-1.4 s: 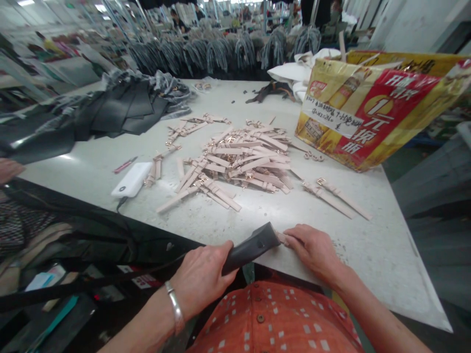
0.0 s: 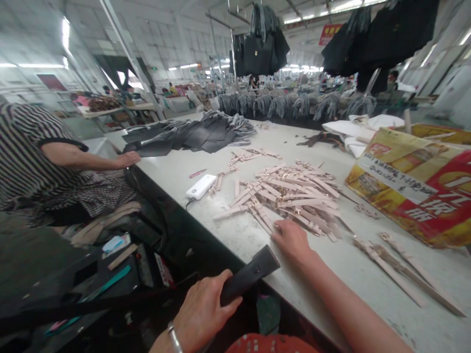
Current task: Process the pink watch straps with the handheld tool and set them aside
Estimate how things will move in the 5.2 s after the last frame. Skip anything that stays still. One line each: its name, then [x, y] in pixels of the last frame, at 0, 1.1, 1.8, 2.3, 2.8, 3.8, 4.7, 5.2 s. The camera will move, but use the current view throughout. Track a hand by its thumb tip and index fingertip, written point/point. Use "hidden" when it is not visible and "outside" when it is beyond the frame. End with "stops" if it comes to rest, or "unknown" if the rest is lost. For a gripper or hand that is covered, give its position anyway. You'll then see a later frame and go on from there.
black handheld electric trimmer: [249, 275] [275, 279] [282, 271] [290, 277] [300, 283] [295, 286] [288, 280] [298, 279]
pink strap with gold buckle: [265, 220] [316, 279] [315, 274] hidden hidden [325, 287] [318, 281] [319, 284]
left hand: [237, 298]/[233, 292] [260, 292]/[256, 287] [266, 285]/[263, 278] [260, 285]/[261, 284] [284, 304]/[275, 291] [273, 297]/[274, 285] [268, 294]/[267, 282] [293, 303]/[281, 287]
right hand: [277, 235]/[276, 231] [319, 284]/[313, 277] [323, 288]/[313, 280] unknown

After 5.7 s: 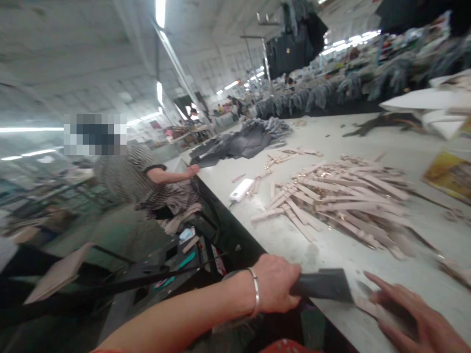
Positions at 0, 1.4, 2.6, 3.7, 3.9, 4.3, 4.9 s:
black handheld electric trimmer: [321, 285] [306, 268] [267, 261] [297, 262] [299, 260] [305, 262] [313, 266]
pink strap with gold buckle: hidden hidden [299, 212] [344, 272] [345, 271] [346, 273] [349, 279]
left hand: [297, 302]/[290, 284] [293, 284]/[286, 277] [258, 280]/[255, 274] [284, 274]/[279, 265] [284, 268]/[281, 262] [285, 270]/[284, 263] [293, 271]/[291, 263]
right hand: [377, 314]/[365, 276] [381, 318]/[361, 280] [301, 233]/[301, 228] [348, 279]/[342, 269] [350, 279]/[340, 269] [348, 278]/[342, 275] [346, 276]/[352, 284]

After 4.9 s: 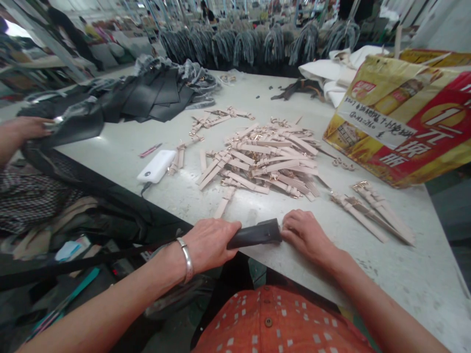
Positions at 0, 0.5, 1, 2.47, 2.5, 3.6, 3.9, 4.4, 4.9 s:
black handheld electric trimmer: [255, 234] [254, 234] [253, 234] [255, 235] [255, 235] [279, 240] [266, 230] [279, 240] [247, 225]
pink strap with gold buckle: [283, 232] [283, 231] [282, 233] [292, 235] [292, 235] [307, 234] [302, 235] [307, 236] [293, 233]
left hand: [236, 247]/[234, 239] [235, 245]/[233, 238] [235, 244]/[234, 237] [238, 246]/[235, 239] [237, 246]/[235, 239] [257, 255]/[257, 243] [248, 242]/[243, 235] [257, 255]/[256, 244] [233, 243]/[228, 237]
right hand: [281, 231]/[285, 236] [283, 229]/[284, 234] [288, 237]/[289, 241] [296, 239]/[293, 233] [297, 239]/[293, 235] [306, 239]/[297, 212] [305, 239]/[297, 214] [306, 237]/[296, 215] [302, 240]/[298, 238]

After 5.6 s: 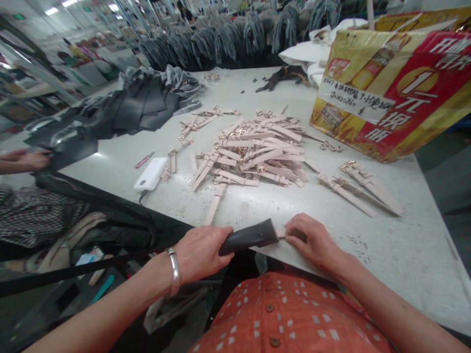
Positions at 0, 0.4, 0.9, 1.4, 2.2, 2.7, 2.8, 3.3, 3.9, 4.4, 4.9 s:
black handheld electric trimmer: [249, 237] [245, 226] [255, 226] [200, 226] [196, 229] [231, 233] [232, 231] [255, 220] [246, 220] [235, 214] [242, 211]
pink strap with gold buckle: [285, 233] [283, 233] [290, 229] [364, 180] hidden hidden hidden hidden hidden hidden hidden
pink strap with gold buckle: [214, 206] [214, 206] [214, 206] [226, 210] [244, 216] [269, 219] [270, 219] [282, 215] [276, 217] [273, 219] [270, 217]
left hand: [231, 254]/[228, 245] [233, 245]/[228, 241] [241, 243]/[239, 237] [191, 248]/[189, 248] [189, 252]/[186, 253] [216, 251]/[213, 244] [217, 247]/[214, 242] [238, 233]/[235, 229] [228, 232]/[226, 227] [221, 232]/[218, 227] [228, 229]/[225, 223]
right hand: [290, 238]/[288, 238] [291, 237]/[289, 236] [297, 232]/[296, 229] [356, 179]/[363, 172] [258, 218]/[260, 222] [276, 225]/[273, 220] [275, 223]/[272, 221] [281, 221]/[278, 216] [281, 222]/[276, 213] [282, 222]/[276, 212] [274, 221]/[270, 213]

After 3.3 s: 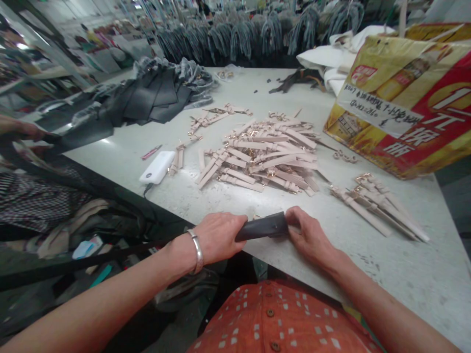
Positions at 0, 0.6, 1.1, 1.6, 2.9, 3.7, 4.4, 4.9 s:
black handheld electric trimmer: [261, 227] [252, 226] [241, 219] [248, 217] [249, 236] [245, 236] [263, 233] [250, 232]
pink strap with gold buckle: [290, 226] [285, 226] [280, 229] [276, 229] [280, 238] [284, 238] [301, 237] [296, 237]
left hand: [243, 240]/[239, 234] [233, 238]/[230, 232] [226, 237]/[223, 231] [233, 234]/[230, 227] [229, 251]/[227, 245] [228, 254]/[224, 248] [244, 245]/[242, 238] [229, 245]/[226, 239]
right hand: [288, 231]/[285, 225] [288, 232]/[283, 222] [288, 232]/[283, 221] [280, 229]/[277, 221] [284, 237]/[279, 233] [283, 238]/[278, 229] [293, 238]/[284, 209] [291, 236]/[283, 211]

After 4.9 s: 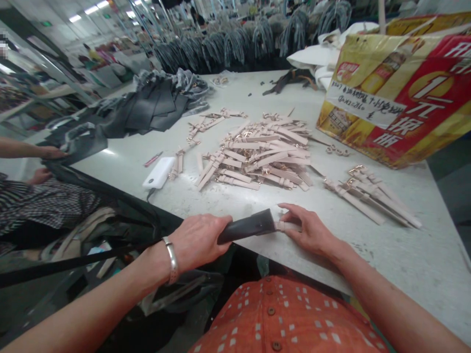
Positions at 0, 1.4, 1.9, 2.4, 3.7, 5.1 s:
black handheld electric trimmer: [247, 227] [243, 223] [224, 235] [215, 242] [252, 230] [246, 230]
pink strap with gold buckle: [287, 227] [298, 213] [373, 183] hidden hidden hidden
pink strap with gold buckle: [239, 182] [239, 182] [239, 182] [233, 182] [283, 224] [281, 224]
left hand: [228, 240]/[225, 234] [229, 240]/[227, 236] [209, 256]/[210, 248] [203, 265]/[202, 258] [235, 242]/[233, 237] [230, 244]/[226, 241]
right hand: [288, 230]/[279, 206] [302, 216]/[295, 197] [357, 183]/[361, 171] [233, 199]/[232, 190] [282, 228]/[278, 225] [283, 225]/[283, 228]

